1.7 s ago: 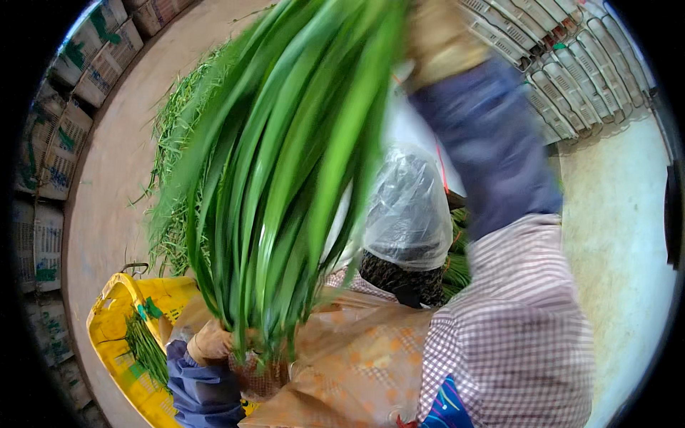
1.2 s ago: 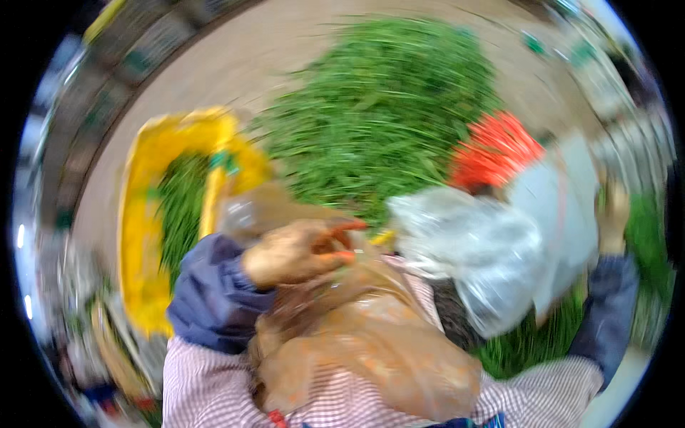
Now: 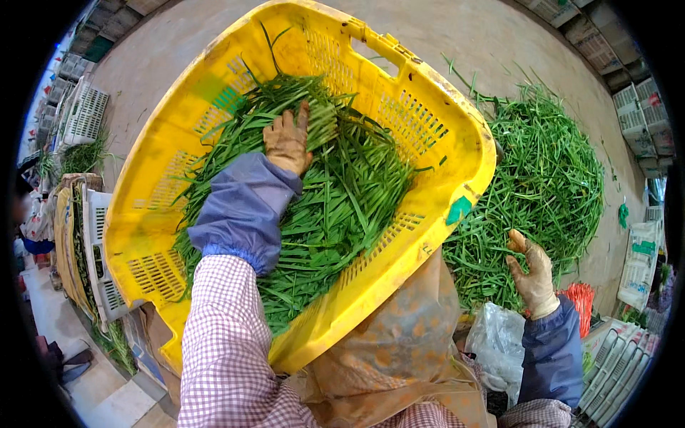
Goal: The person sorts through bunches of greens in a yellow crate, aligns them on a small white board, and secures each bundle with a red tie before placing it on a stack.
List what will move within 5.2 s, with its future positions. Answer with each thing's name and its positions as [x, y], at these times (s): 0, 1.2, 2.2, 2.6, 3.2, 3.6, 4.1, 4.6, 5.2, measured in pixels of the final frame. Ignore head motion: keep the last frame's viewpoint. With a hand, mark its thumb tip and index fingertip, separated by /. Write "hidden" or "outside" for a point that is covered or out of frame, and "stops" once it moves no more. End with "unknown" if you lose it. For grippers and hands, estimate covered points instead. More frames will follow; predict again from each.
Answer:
bunch of green chives: [294, 134] [199, 154] [217, 157] [188, 178] [189, 195] [222, 267] [244, 278] [285, 228] [236, 264]
left hand: [310, 157]/[303, 102] [232, 127]/[205, 79] [238, 157]/[214, 110] [210, 168]/[196, 132] [216, 221]/[199, 175] [282, 165]/[270, 143] [304, 174]/[296, 152] [260, 177]/[259, 170] [223, 214]/[234, 196]
right hand: [509, 262]/[514, 234] [326, 137]/[322, 125] [226, 75]/[210, 91] [163, 128]/[170, 106] [171, 198]/[170, 172] [216, 347]/[186, 329] [217, 328]/[200, 294] [275, 181]/[284, 159] [225, 304]/[204, 274]

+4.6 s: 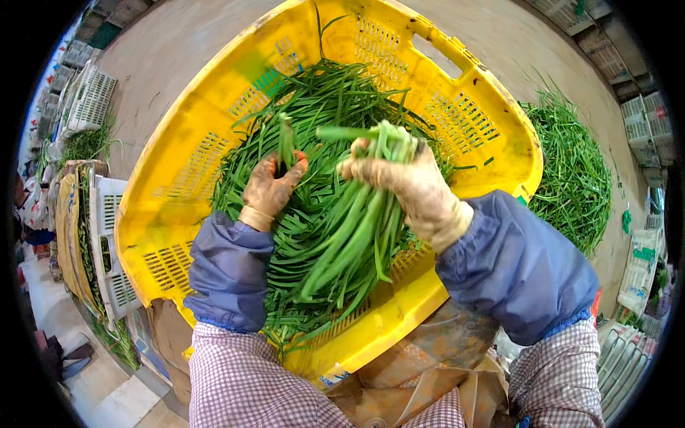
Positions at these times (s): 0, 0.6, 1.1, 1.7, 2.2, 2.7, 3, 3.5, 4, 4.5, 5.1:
bunch of green chives: [362, 219] [306, 259] [328, 281] [350, 225] [479, 218] [501, 372] [498, 415] [520, 393] [526, 367] [510, 346] [471, 308]
left hand: [303, 165]/[301, 158] [269, 203]/[280, 184] [352, 164]/[347, 152] [324, 154]/[322, 146] [269, 213]/[258, 188] unknown
right hand: [355, 169]/[360, 147] [291, 304]/[269, 272] [306, 336]/[256, 295] [335, 147]/[338, 132] [636, 141]/[601, 81] unknown

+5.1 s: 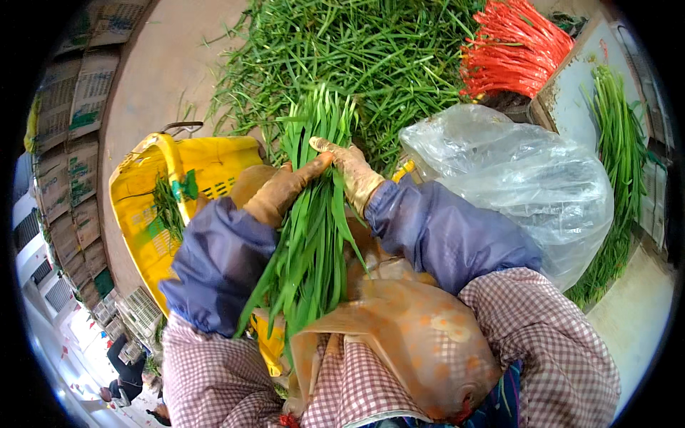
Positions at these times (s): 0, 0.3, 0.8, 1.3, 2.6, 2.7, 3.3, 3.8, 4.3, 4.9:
bunch of green chives: [310, 214] [276, 205] [224, 268] [229, 280] [252, 266] [250, 272] [241, 268] [244, 260] stops
left hand: [322, 160]/[329, 173] [312, 249]/[308, 212] [272, 314]/[265, 291] [277, 319]/[256, 288] [283, 327]/[284, 313] [284, 329]/[281, 310] [283, 338]/[273, 307] [283, 336]/[276, 314] [286, 327]/[276, 310] [284, 328]/[274, 304]
right hand: [312, 143]/[331, 145] [259, 170]/[281, 128] [283, 168]/[282, 139] [250, 286]/[248, 272] [386, 2]/outside [322, 93]/[306, 71] [295, 76]/[272, 83] [329, 64]/[338, 61] [345, 112]/[349, 97] [307, 182]/[295, 175]

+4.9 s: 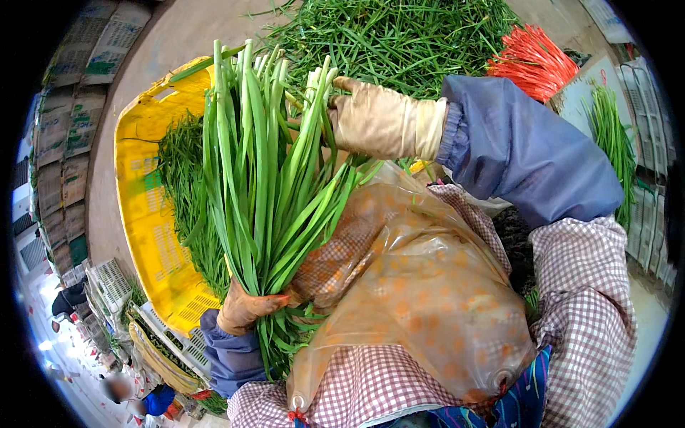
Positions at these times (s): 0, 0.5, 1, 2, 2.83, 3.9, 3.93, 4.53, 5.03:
bunch of green chives: [265, 203] [263, 205] [269, 201] [264, 201] [268, 202] [283, 203] [281, 203] [278, 211] [284, 210]
left hand: [285, 300]/[279, 270] [286, 297]/[281, 269] [288, 295]/[285, 270] [282, 302]/[281, 275] [280, 303]/[281, 280] [295, 305]/[286, 255] [295, 307]/[285, 255] [298, 304]/[287, 251] [308, 295]/[301, 243]
right hand: [356, 132]/[344, 125] [354, 79]/[357, 78] [403, 22]/[402, 22] [323, 43]/[328, 45] [374, 10]/[376, 11] [326, 15]/[324, 19] outside/[343, 4] [291, 58]/[291, 48] [303, 133]/[265, 98]

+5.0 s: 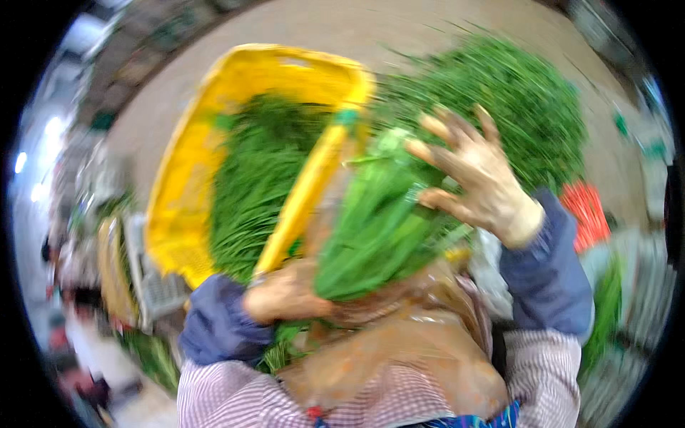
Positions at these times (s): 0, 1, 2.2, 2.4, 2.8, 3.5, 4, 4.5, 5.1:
bunch of green chives: [364, 235] [368, 227] [361, 238] [382, 225] [365, 238] [376, 225] [387, 230] [387, 228] [387, 225]
left hand: [340, 312]/[360, 268] [327, 253]/[343, 214] [336, 236]/[386, 229] [336, 240]/[386, 231] [342, 243]/[389, 229] [313, 251]/[350, 226] [312, 259]/[350, 232] [323, 257]/[347, 226] [322, 258]/[347, 229]
right hand: [430, 193]/[422, 150] [537, 130]/[530, 109] [548, 139]/[538, 127] [490, 158]/[478, 156] [493, 164]/[490, 143] [502, 167]/[495, 162] [470, 205]/[477, 200] [537, 183]/[540, 180] [486, 220]/[486, 214]

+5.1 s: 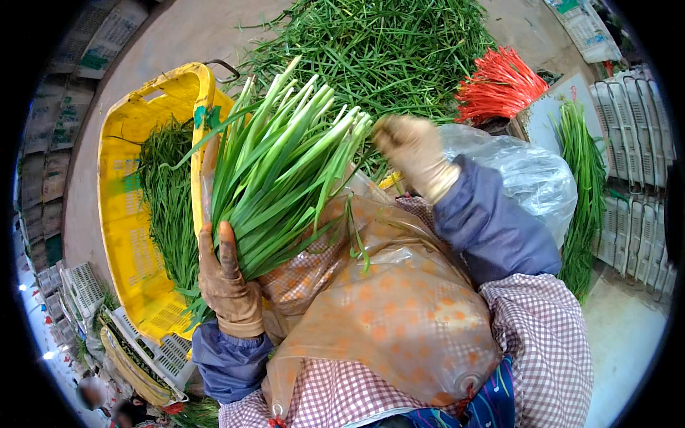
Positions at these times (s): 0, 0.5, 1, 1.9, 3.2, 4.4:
bunch of green chives: [273, 193] [272, 194] [270, 195] [274, 197] [259, 169] [339, 222]
left hand: [241, 256]/[226, 222] [239, 255]/[228, 222] [239, 257]/[228, 222] [235, 260]/[239, 224] [243, 247]/[207, 214] [329, 202]/[299, 134]
right hand: [385, 128]/[382, 123] [349, 132]/[351, 120] [344, 131]/[355, 128] [315, 57]/[314, 68] [353, 154]/[339, 153] [357, 149]/[319, 157]

